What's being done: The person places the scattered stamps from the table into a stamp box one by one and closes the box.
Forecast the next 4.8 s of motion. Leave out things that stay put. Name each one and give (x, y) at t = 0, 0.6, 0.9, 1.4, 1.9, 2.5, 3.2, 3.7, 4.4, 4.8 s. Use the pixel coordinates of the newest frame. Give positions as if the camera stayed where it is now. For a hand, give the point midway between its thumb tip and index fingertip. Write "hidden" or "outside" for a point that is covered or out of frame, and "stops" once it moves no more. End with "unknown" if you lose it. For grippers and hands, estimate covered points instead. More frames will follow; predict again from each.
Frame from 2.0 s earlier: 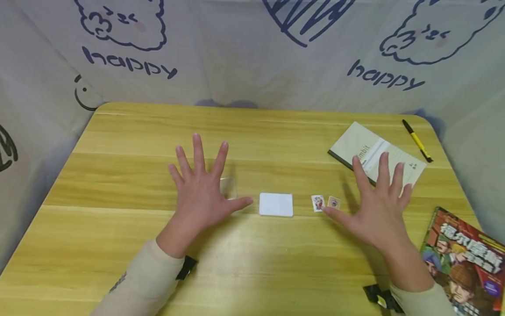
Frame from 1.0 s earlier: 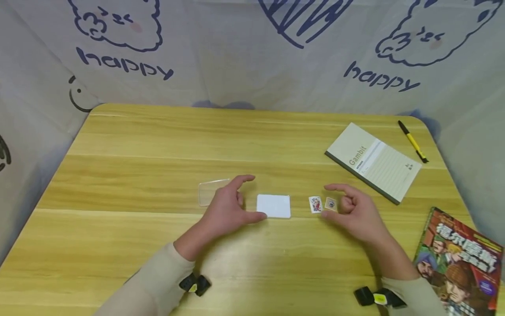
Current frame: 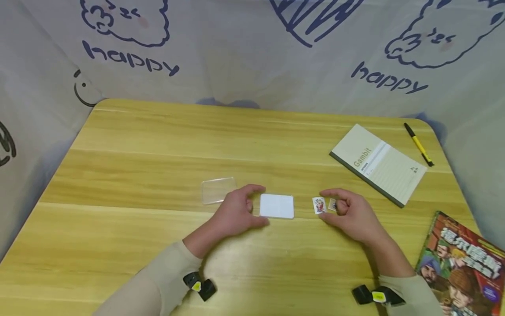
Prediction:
white stamp with red picture: (319, 205) (320, 206) (319, 205) (313, 203) (297, 201) (278, 203) (272, 205) stops
right hand: (314, 203) (313, 204) (314, 203) (309, 203) (293, 200) (275, 203) (270, 204) (270, 203) (297, 203) (315, 204)

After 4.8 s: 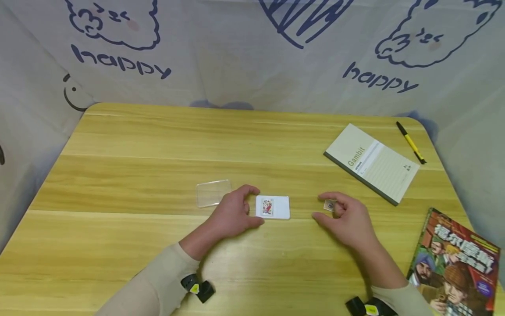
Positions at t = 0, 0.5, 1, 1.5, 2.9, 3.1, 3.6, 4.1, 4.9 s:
tan stamp with dark round emblem: (330, 205) (330, 205) (328, 206) (313, 204) (284, 207) stops
clear plastic box lid: (213, 193) (213, 193) (213, 193) (213, 193) (213, 193) (213, 193) (213, 193) (214, 193) (236, 191)
left hand: (259, 205) (259, 205) (259, 205) (259, 205) (259, 206) (260, 205) (256, 204) (208, 192) (230, 194)
right hand: (310, 204) (322, 203) (323, 205) (309, 203) (282, 205) stops

